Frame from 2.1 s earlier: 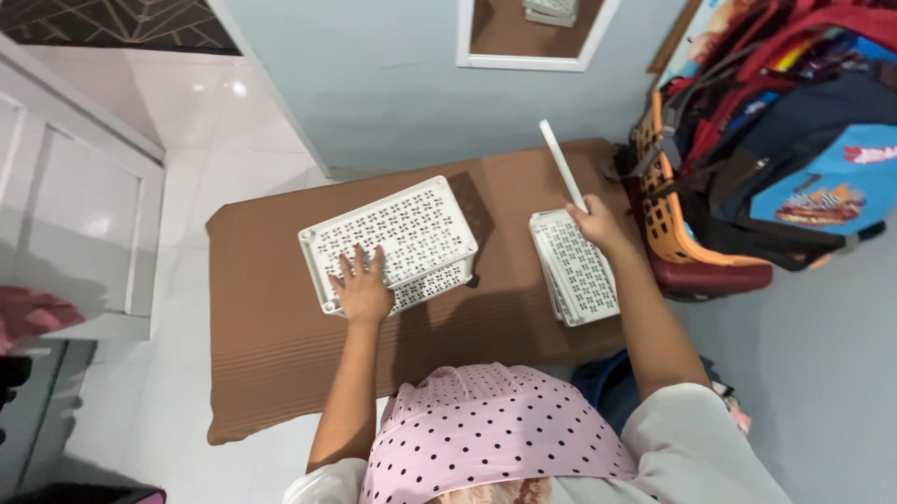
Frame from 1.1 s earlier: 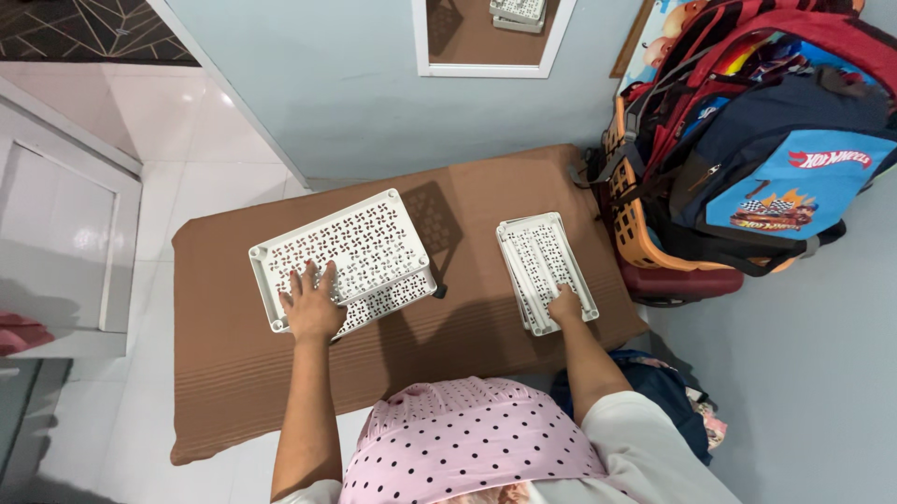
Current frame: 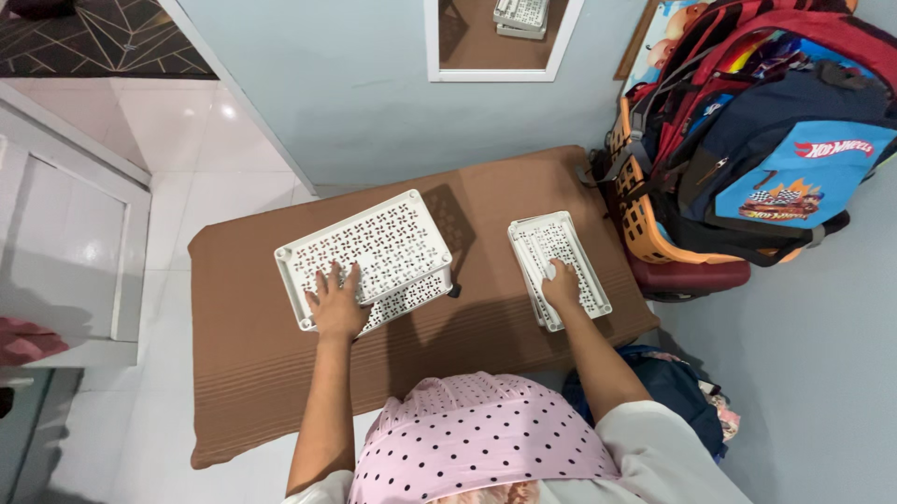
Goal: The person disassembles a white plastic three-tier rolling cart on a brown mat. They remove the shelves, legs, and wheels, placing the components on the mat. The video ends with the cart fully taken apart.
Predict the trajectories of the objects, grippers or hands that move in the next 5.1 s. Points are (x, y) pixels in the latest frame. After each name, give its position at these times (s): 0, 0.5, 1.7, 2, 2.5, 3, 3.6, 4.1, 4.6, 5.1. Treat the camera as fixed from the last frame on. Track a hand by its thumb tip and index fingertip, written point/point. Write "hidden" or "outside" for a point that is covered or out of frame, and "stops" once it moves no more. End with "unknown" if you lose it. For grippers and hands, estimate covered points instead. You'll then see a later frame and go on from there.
white perforated shelf tray: (363, 259) (363, 259) (360, 255) (362, 259) (362, 257) (360, 258) (335, 272) (334, 277) (331, 279) (328, 281)
white plastic leg tube: (542, 269) (499, 275) stops
white plastic leg tube: hidden hidden (428, 281) (430, 285) (430, 283) (431, 282) (407, 313) (406, 318) (400, 328) (398, 329)
left hand: (371, 309)/(354, 267) (314, 314)/(268, 305) (325, 310)/(317, 298) (324, 311)/(321, 301) (324, 308)/(323, 303) (350, 334)/(329, 333) (420, 316)/(416, 303) (418, 314)/(418, 314) (397, 315)/(415, 314) (390, 317)/(410, 310)
right hand: (545, 276)/(551, 253) (466, 245)/(469, 228) (422, 264)/(422, 249) (423, 266)/(424, 250) (424, 272)/(425, 250) (440, 266)/(429, 255) (413, 313)/(403, 302) (419, 256)/(415, 234) (409, 252)/(403, 238) (411, 247)/(404, 240)

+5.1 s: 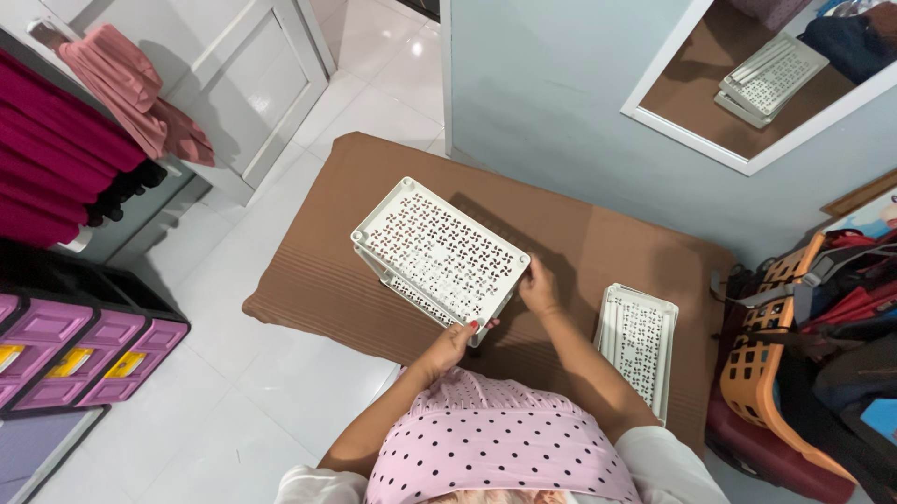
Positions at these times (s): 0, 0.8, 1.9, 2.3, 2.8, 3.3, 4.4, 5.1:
white perforated shelf tray: (440, 256) (435, 250) (439, 248) (448, 252) (460, 269) (472, 271) (459, 275) (463, 273)
white plastic leg tube: (475, 337) (465, 334) (445, 324) (420, 301) hidden hidden hidden hidden
left hand: (476, 322)/(494, 326) (461, 324)/(472, 328) (455, 328)/(455, 324) (414, 282)/(414, 284) (353, 287)/(349, 285) (404, 208)/(411, 196) (420, 173)/(420, 196) (426, 177)/(431, 208)
right hand: (525, 270)/(524, 259) (512, 268)/(509, 272) (509, 249)/(508, 249) (519, 257)/(518, 256) (531, 267)/(532, 263) (535, 264)/(541, 264) (532, 259)/(538, 253) (548, 254)/(543, 256)

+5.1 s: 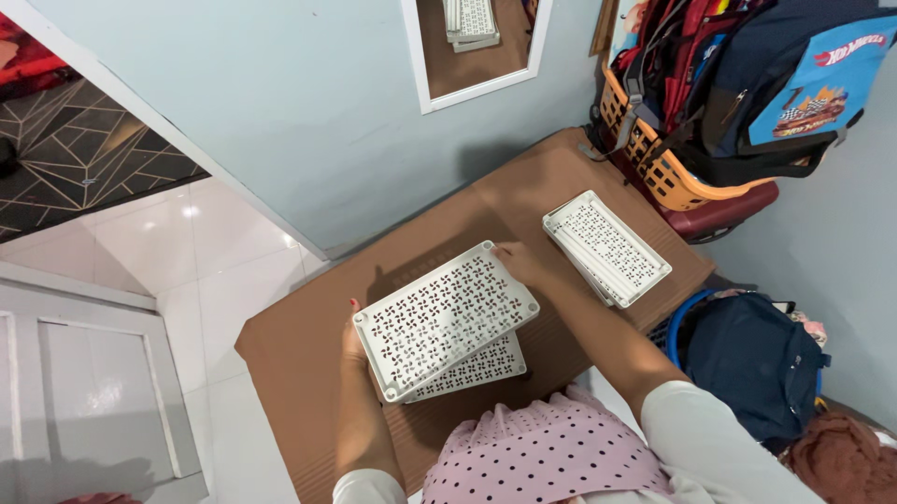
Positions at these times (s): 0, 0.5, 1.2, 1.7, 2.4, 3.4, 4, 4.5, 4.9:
white perforated shelf tray: (446, 321) (450, 266) (599, 255) (627, 250) (601, 245) stops
white plastic leg tube: hidden hidden hidden hidden hidden hidden (496, 354) (626, 269) (613, 258)
left hand: (349, 292)/(378, 307) (346, 294)/(376, 302) (398, 323)/(407, 321) (460, 354)/(463, 356) (475, 387)/(478, 388) (419, 445)/(417, 447) (389, 386)/(374, 380) (393, 385)/(386, 389) (432, 396)/(410, 407)
right hand: (494, 248)/(490, 252) (527, 230)/(521, 230) (679, 266)/(678, 266) (695, 266)/(692, 265) (563, 282)/(551, 273) (488, 332)/(480, 323) (538, 336)/(533, 339) (649, 286)/(646, 284) (612, 270)/(611, 264)

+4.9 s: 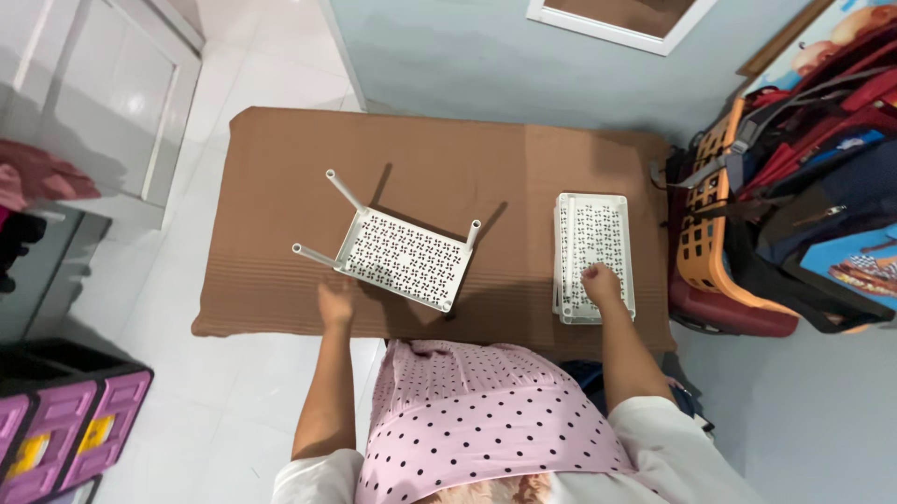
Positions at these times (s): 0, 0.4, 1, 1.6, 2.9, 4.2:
white plastic leg tube: (576, 249) (612, 248) stops
white plastic leg tube: (472, 235) (460, 223) (464, 223) (468, 225) (582, 237) (600, 247)
left hand: (350, 275)/(326, 273) (438, 284)/(432, 272) (443, 287)/(445, 262) (456, 270)/(449, 253) (424, 280)/(410, 268) (326, 281)/(320, 264)
right hand: (577, 272)/(581, 267) (459, 228)/(468, 208) (448, 222)/(455, 222) (446, 221)/(458, 224) (582, 236)/(587, 219) (310, 252)/(320, 244)

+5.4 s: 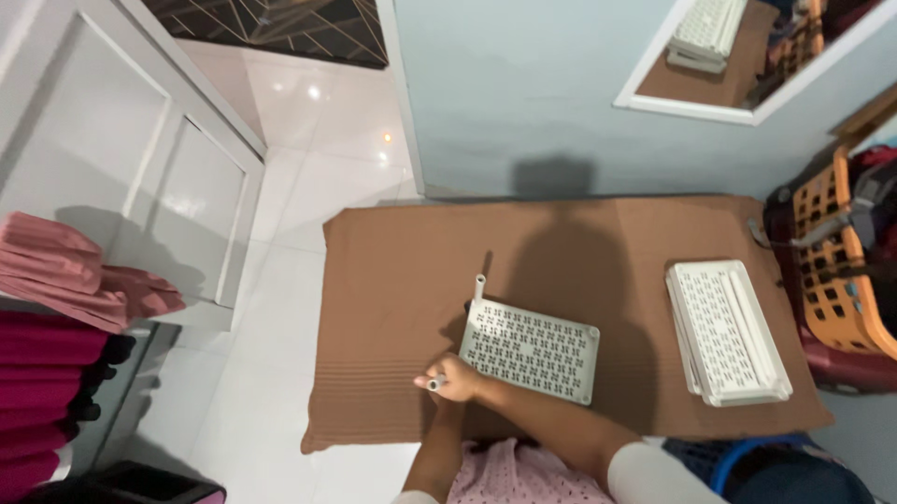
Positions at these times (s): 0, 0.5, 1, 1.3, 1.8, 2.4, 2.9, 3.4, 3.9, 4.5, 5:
white perforated base tray with wheels: (528, 350) (541, 361) (561, 369) (545, 360) (548, 349) (539, 357) (535, 367) (533, 367) (538, 370) (549, 368) (537, 349)
white plastic leg tube: (440, 381) (601, 348) (725, 339) (724, 318) (746, 334) stops
white plastic leg tube: (479, 288) (479, 288) (479, 288) (479, 288) (479, 288) (489, 296) (531, 311) (706, 339) (737, 330) stops
left hand: (470, 360)/(463, 364) (487, 369)/(471, 375) (521, 339)/(501, 328) (520, 356)/(500, 342) (496, 367)/(489, 358) (472, 365)/(465, 354) (486, 379)/(473, 357) (493, 386)/(473, 360) (529, 386)/(490, 405) (579, 393)/(571, 388) (556, 366)/(557, 368)
right hand: (418, 383)/(446, 385) (585, 325)/(587, 320) (745, 359)/(748, 336) (733, 336)/(734, 308) (552, 289)/(549, 268) (482, 299)/(483, 295) (549, 302)/(548, 299) (743, 353)/(758, 356) (792, 352)/(794, 347) (785, 343)/(798, 336) (668, 310)/(665, 300)

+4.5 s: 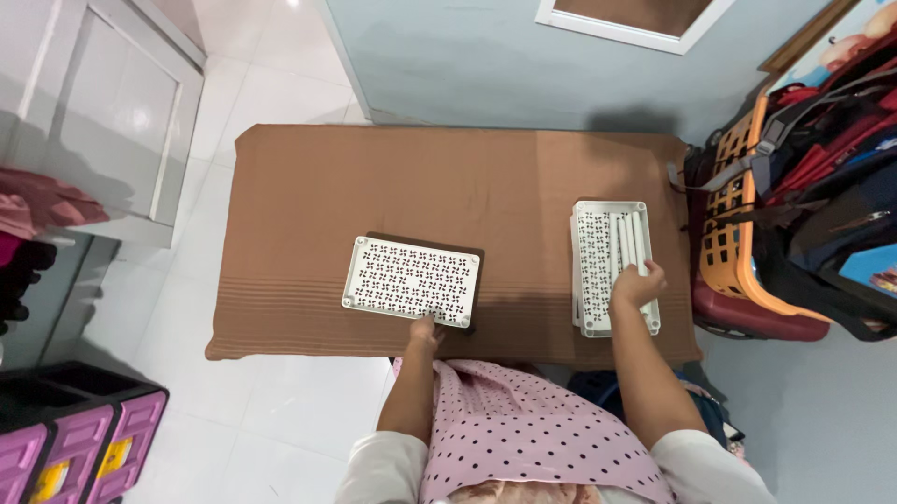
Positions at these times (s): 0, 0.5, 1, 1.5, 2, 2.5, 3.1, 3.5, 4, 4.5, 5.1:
white perforated base tray with wheels: (412, 280) (398, 260) (384, 236) (390, 226) (397, 226) (395, 227) (440, 249) (460, 239) (418, 220) (403, 240) (396, 251)
black caster wheel: hidden hidden (440, 181) (455, 174) (442, 233) (488, 228) (617, 311) (602, 296) stops
left hand: (435, 303)/(435, 300) (413, 277)/(418, 280) (388, 258)/(399, 253) (386, 259)/(398, 258) (385, 271)/(396, 273) (403, 271)/(422, 271) (460, 281)/(486, 283) (483, 280)/(510, 278) (429, 257)/(450, 252) (309, 225)/(338, 210) (370, 234)/(367, 222)
right hand: (633, 265)/(648, 260) (528, 228)/(527, 218) (423, 267)/(427, 252) (471, 202)/(471, 196) (413, 260)/(413, 243) (488, 226)/(475, 219) (625, 296)/(619, 294) (572, 257)/(564, 246) (469, 203)/(456, 201) (442, 205)/(429, 196) (393, 234)/(399, 187)

